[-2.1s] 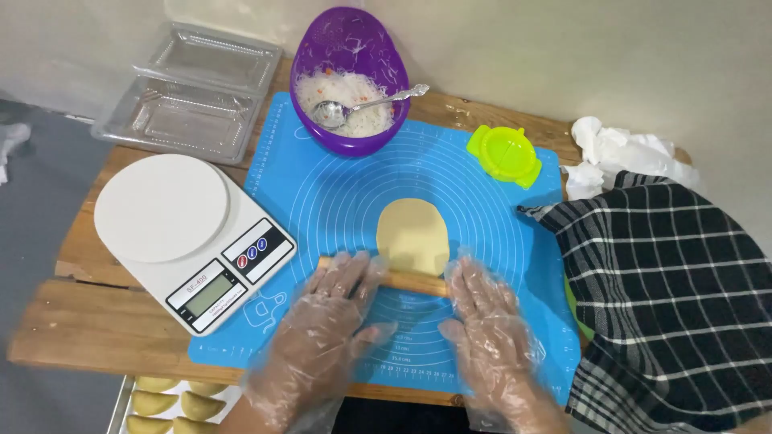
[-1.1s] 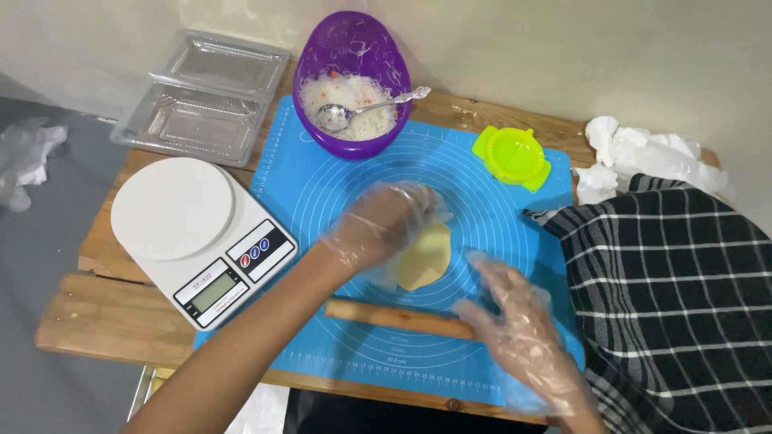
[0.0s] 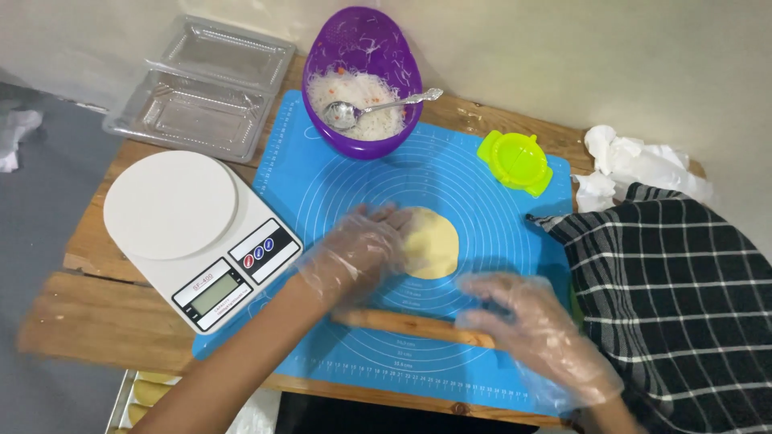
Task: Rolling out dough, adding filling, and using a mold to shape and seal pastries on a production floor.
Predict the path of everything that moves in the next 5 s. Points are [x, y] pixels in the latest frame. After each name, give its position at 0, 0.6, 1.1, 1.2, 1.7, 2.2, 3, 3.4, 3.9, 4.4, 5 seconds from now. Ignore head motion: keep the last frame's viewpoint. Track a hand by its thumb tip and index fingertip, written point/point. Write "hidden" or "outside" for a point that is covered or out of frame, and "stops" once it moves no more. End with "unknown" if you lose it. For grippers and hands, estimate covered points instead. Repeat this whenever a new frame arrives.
wooden rolling pin: [432, 328] [423, 260] [434, 214] [435, 207] [434, 198] [416, 243] [424, 279] [436, 245] [431, 259] [428, 252] [423, 270]
left hand: [381, 261]/[405, 249] [415, 265]/[396, 211] [419, 187]/[407, 145] [432, 169]/[416, 141] [428, 161]/[417, 143] [399, 241]/[382, 192] [406, 310]/[390, 240] [415, 226]/[406, 178] [425, 288]/[404, 224] [400, 234]/[384, 241] [397, 247]/[397, 201]
right hand: [461, 319]/[455, 288] [460, 276]/[456, 247] [470, 185]/[498, 144] [470, 171]/[496, 132] [468, 160]/[486, 123] [444, 238]/[469, 199] [460, 304]/[481, 254] [486, 217]/[495, 180] [480, 253]/[490, 209] [467, 277]/[472, 249] [450, 306]/[460, 260]

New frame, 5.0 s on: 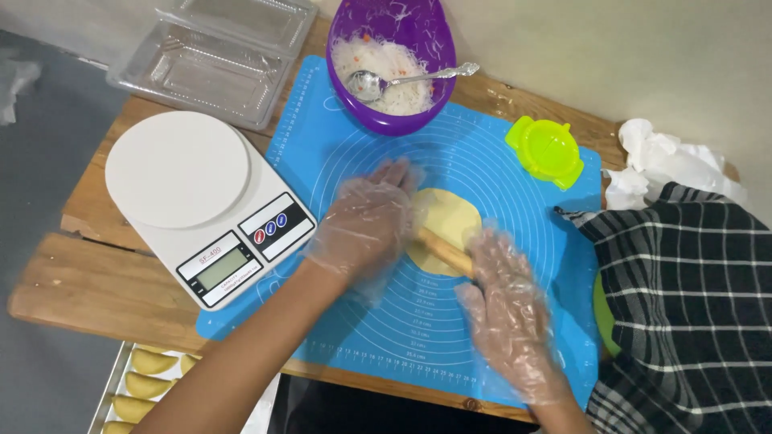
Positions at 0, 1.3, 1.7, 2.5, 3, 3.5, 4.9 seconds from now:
wooden rolling pin: [434, 246] [431, 232] [443, 237] [448, 278] [446, 245] [444, 190] [451, 318]
left hand: [410, 221]/[412, 173] [393, 205]/[401, 206] [422, 211]/[419, 151] [415, 287]/[413, 243] [426, 278]/[419, 218] [427, 179]/[414, 133] [410, 350]/[402, 282]
right hand: [464, 282]/[475, 236] [461, 245]/[466, 216] [486, 228]/[487, 196] [483, 300]/[496, 253] [477, 263]/[489, 221] [482, 178]/[507, 130] [470, 335]/[493, 275]

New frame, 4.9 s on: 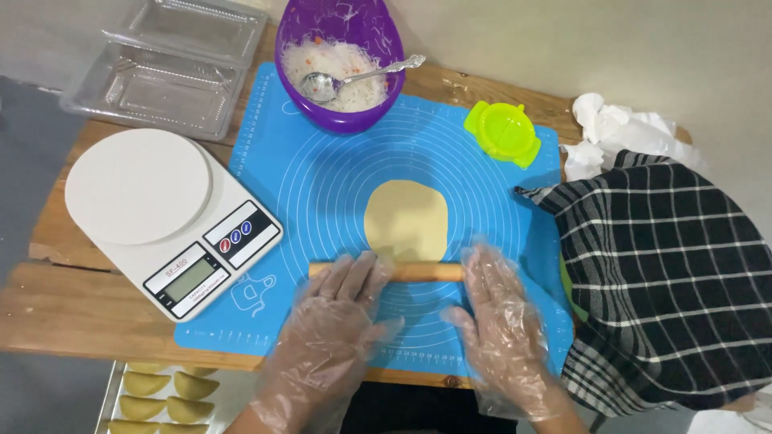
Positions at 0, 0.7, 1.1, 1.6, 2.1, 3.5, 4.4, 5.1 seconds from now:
wooden rolling pin: [411, 272] [456, 304] [528, 281] [582, 248] [582, 248] [582, 248] [546, 247] [476, 203]
round sheet of yellow dough: [407, 224] [412, 231] [415, 224] [431, 227] [442, 235] [432, 220] stops
left hand: [393, 326]/[381, 264] [452, 200]/[442, 187] [458, 189]/[441, 188] [453, 206]/[450, 204] [432, 210]/[454, 194] [458, 263]/[457, 215] [412, 243]/[385, 188] [430, 213]/[423, 165]
right hand: [450, 309]/[466, 250] [490, 329]/[479, 303] [540, 332]/[548, 314] [448, 269]/[479, 226] [467, 248]/[467, 238] [490, 213]/[503, 197] [519, 269]/[525, 274] [475, 197]/[492, 160]

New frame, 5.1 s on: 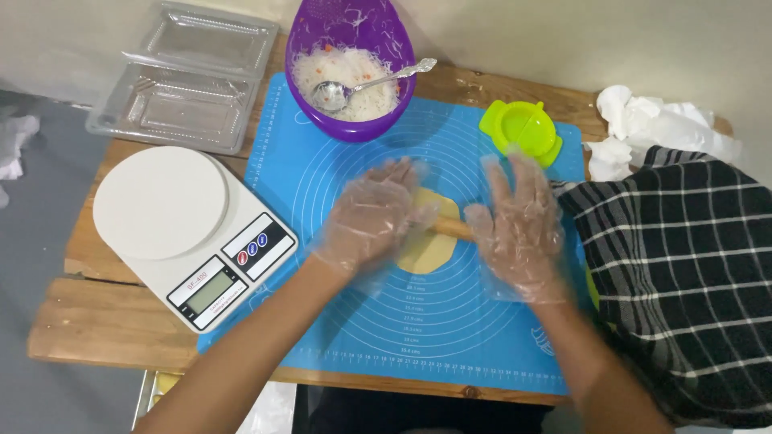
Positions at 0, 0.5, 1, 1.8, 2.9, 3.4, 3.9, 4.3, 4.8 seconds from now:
wooden rolling pin: [442, 224] [453, 174] [461, 214] [462, 207] [458, 250] [452, 231] [447, 283] [460, 321] [549, 301]
round sheet of yellow dough: [421, 231] [421, 231] [421, 231] [421, 231] [421, 231] [421, 231] [421, 231] [421, 231] [420, 248]
left hand: [424, 220]/[417, 169] [444, 145]/[416, 130] [437, 222]/[410, 172] [425, 214]/[410, 155] [421, 292]/[403, 226] [419, 240]/[406, 194] [418, 335]/[409, 272] [428, 311]/[427, 283] [428, 215]/[443, 205]
right hand: [471, 202]/[489, 160] [487, 129]/[496, 104] [474, 211]/[486, 175] [478, 190]/[487, 147] [474, 270]/[488, 218] [485, 224]/[485, 185] [487, 313]/[493, 259] [494, 329]/[483, 307] [571, 349]/[579, 321]

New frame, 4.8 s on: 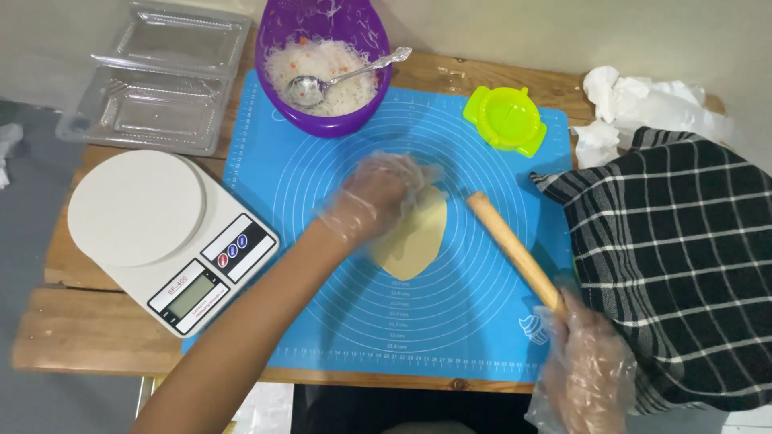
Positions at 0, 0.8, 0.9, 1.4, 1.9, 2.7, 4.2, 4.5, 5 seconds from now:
wooden rolling pin: [534, 277] [515, 273] [515, 273] [515, 273] [521, 266] [529, 256] [419, 238] [427, 203] [426, 185]
round sheet of yellow dough: [407, 233] [410, 252] [412, 252] [405, 242] [405, 239] [402, 237] [408, 234] stops
left hand: [412, 199]/[426, 188] [428, 211]/[431, 217] [414, 223]/[423, 217] [367, 213]/[368, 197] [376, 205]/[385, 183] [439, 265]/[421, 213] [398, 229]/[383, 177] [410, 166]/[386, 139] [414, 140]/[392, 108]
right hand: [559, 324]/[566, 297] [409, 276]/[423, 248] [415, 268]/[423, 260] [440, 228]/[439, 217] [420, 221]/[440, 208] [517, 295]/[545, 257] [453, 228]/[471, 179] [460, 171]/[478, 129] [458, 137]/[471, 103]

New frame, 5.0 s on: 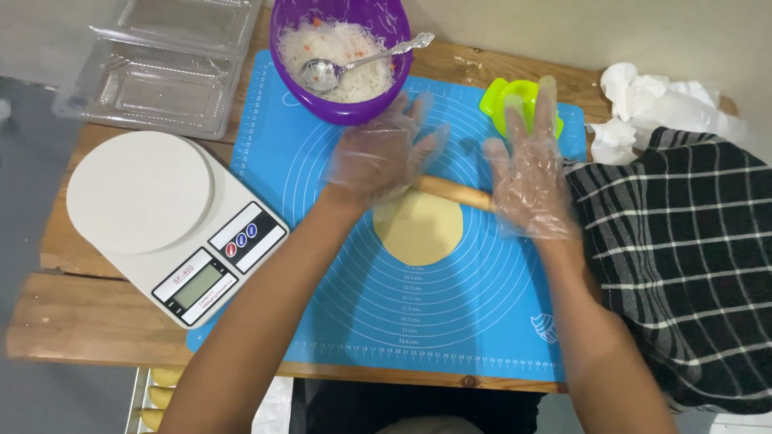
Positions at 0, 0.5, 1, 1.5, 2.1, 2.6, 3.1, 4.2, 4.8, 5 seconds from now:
wooden rolling pin: [452, 190] [440, 230] [420, 287] [413, 314] [448, 217] [437, 243] [418, 284] [412, 319] [436, 276] [434, 282]
left hand: [441, 136]/[417, 95] [418, 205]/[402, 152] [394, 297]/[373, 237] [377, 345]/[368, 271] [427, 180]/[408, 138] [406, 221]/[394, 168] [416, 319]/[376, 236] [389, 333]/[381, 269] [414, 242]/[402, 240] [452, 207]/[443, 184]
right hand: [492, 138]/[508, 98] [474, 215]/[497, 165] [444, 308]/[479, 247] [444, 354]/[476, 291] [492, 176]/[503, 139] [483, 224]/[491, 174] [472, 279]/[484, 228] [479, 333]/[465, 282] [450, 302]/[461, 281] [434, 311]/[465, 271]

